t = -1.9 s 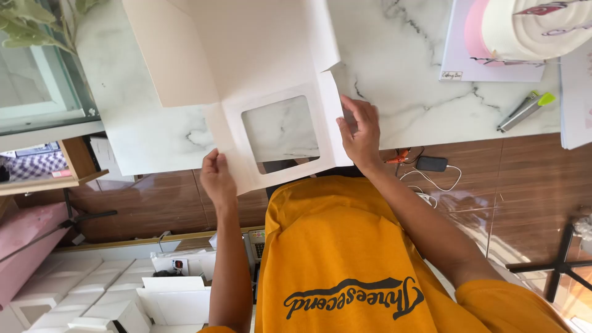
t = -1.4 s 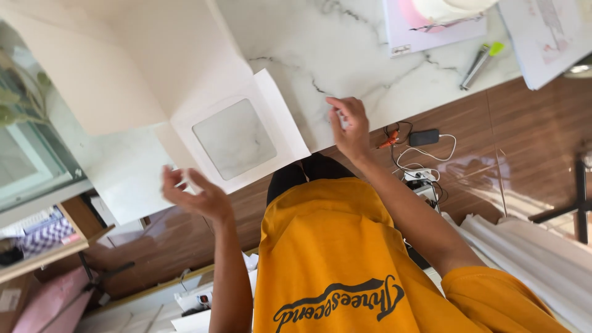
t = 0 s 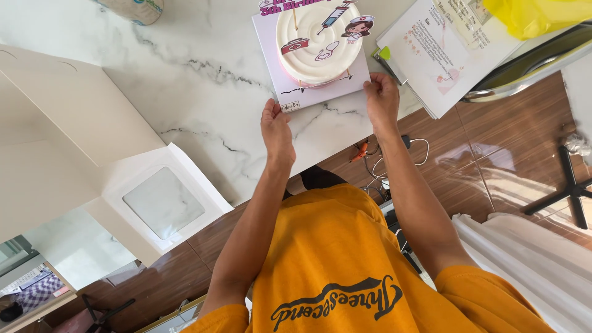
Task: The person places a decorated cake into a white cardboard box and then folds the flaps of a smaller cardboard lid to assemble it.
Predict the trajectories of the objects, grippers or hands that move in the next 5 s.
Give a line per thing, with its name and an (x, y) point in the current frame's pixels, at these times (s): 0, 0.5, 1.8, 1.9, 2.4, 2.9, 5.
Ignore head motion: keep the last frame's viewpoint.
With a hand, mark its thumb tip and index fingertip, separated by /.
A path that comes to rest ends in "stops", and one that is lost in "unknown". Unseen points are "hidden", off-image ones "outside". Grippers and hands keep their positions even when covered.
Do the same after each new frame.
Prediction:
white cardboard cake box with window: (74, 166) (74, 166) (74, 166) (74, 166) (74, 166) (74, 166) (96, 171)
decorated birthday cake on square board: (316, 44) (312, 52) (157, 218) (152, 214) (149, 203) (142, 201) (103, 141)
left hand: (287, 117)/(273, 100) (279, 113)/(278, 95) (173, 253)/(167, 235) (169, 252)/(163, 234) (169, 243)/(164, 227) (162, 246)/(162, 226) outside
right hand: (366, 83)/(366, 80) (354, 94)/(353, 78) (226, 219)/(220, 199) (222, 214)/(217, 195) (219, 204)/(216, 190) (211, 211)/(206, 209) (181, 162)/(175, 156)

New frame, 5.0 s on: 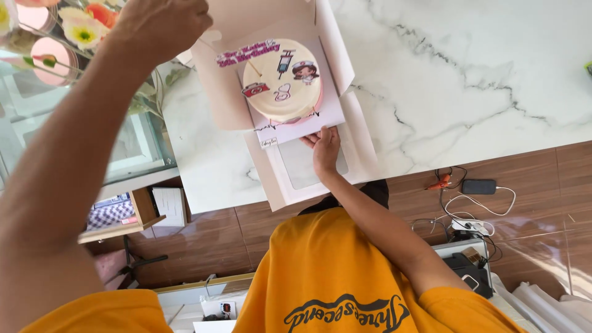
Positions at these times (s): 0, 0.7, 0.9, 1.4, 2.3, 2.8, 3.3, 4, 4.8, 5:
white cardboard cake box with window: (287, 102) (281, 76) (281, 66) (285, 73) (288, 87) (288, 87) (288, 87) (288, 87) (306, 130) (302, 127)
decorated birthday cake on square board: (283, 81) (299, 83) (295, 85) (299, 82) (287, 86) (281, 72) (282, 70) (290, 86) stops
left hand: (190, 23)/(194, 21) (190, 53)/(226, 51) (195, 46)/(230, 50) (196, 38)/(222, 24) (285, 163)/(283, 153) (290, 162)/(273, 138) (291, 158)/(273, 131) (282, 196)/(244, 184) (321, 191)/(290, 171) (297, 202)/(272, 178)
right hand: (324, 127)/(318, 120) (338, 121)/(332, 110) (337, 119)/(331, 109) (338, 120)/(329, 112) (330, 126)/(322, 121) (325, 114)/(314, 113) (319, 118)/(314, 114) (341, 125)/(339, 110) (331, 175)/(345, 145) (360, 165)/(361, 142)

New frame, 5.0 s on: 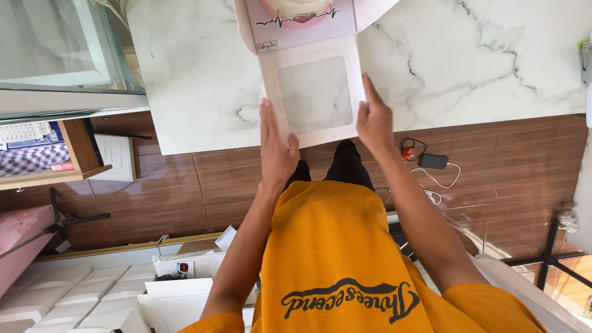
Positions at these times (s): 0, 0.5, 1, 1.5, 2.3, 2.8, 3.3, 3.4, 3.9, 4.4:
white cardboard cake box with window: (307, 46) (311, 43) (310, 9) outside outside outside outside outside outside outside
left hand: (290, 135)/(267, 102) (272, 132)/(250, 101) (268, 115)/(251, 92) (251, 70)/(233, 56) outside/(236, 1) (246, 19)/(252, 30) (277, 57)/(255, 51) (280, 57)/(255, 53) (261, 54)/(251, 58) (264, 70)/(251, 62)
right hand: (360, 103)/(365, 76) (381, 99)/(383, 68) (378, 97)/(381, 65) (387, 55)/(401, 15) outside outside/(408, 1) (385, 5)/outside (329, 53)/(321, 5) (256, 74)/(259, 65) (277, 68)/(259, 50)

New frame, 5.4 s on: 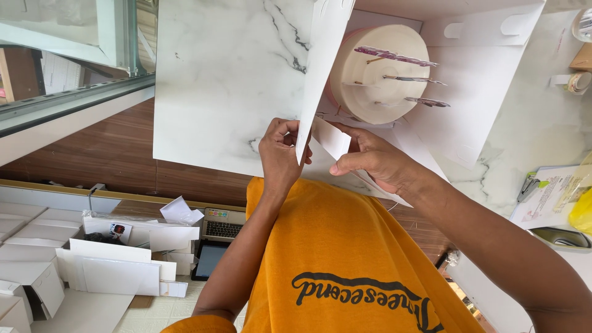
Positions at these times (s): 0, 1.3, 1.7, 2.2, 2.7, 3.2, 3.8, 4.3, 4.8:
left hand: (308, 135)/(308, 131) (316, 141)/(311, 127) (320, 147)/(319, 125) (312, 151)/(316, 123) (308, 152)/(316, 122) (307, 155)/(319, 122) (323, 143)/(313, 135) (311, 140)/(319, 149) (315, 142)/(323, 148)
right hand: (337, 169)/(323, 128) (341, 165)/(322, 127) (341, 167)/(318, 132) (337, 167)/(315, 138) (331, 165)/(307, 138) (327, 169)/(305, 138) (329, 166)/(316, 138) (331, 162)/(324, 140) (341, 149)/(332, 139)

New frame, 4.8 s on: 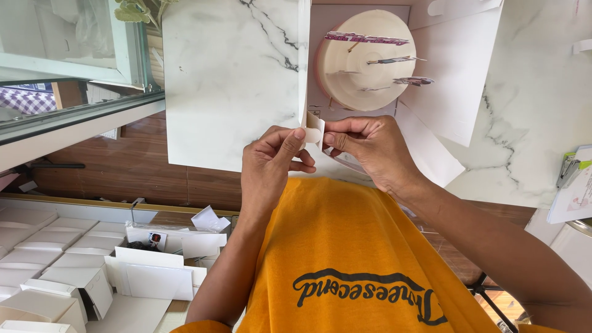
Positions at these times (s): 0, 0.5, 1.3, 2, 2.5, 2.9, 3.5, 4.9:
left hand: (300, 130)/(311, 138) (296, 132)/(304, 138) (307, 140)/(309, 140) (306, 140)/(310, 142) (304, 136)/(306, 140) (312, 134)/(312, 140) (306, 140)/(311, 144) (309, 133)/(291, 64)
right hand: (329, 137)/(321, 128) (325, 145)/(322, 131) (317, 145)/(316, 130) (319, 149)/(314, 133) (318, 149)/(315, 132) (318, 145)/(316, 128) (318, 150)/(317, 131) (450, 159)/(446, 133)

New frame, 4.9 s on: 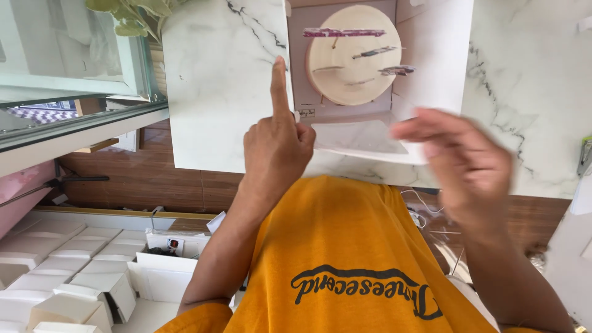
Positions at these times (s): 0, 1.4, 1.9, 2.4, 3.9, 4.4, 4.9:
white cardboard cake box with window: (370, 74) (329, 68) (335, 67) (355, 81) (316, 55) (322, 57) (316, 54)
left hand: (296, 126)/(270, 60) (272, 131)/(280, 120) (276, 130)/(287, 116) (346, 185)/(326, 156) (381, 110)/(366, 121) (393, 110)/(377, 118) (381, 108)/(369, 117)
right hand: (429, 141)/(422, 115) (541, 178)/(544, 167) (509, 150)/(506, 136) (430, 117)/(428, 112) (386, 113)/(392, 116) (394, 107)/(402, 99) (386, 111)/(384, 117)

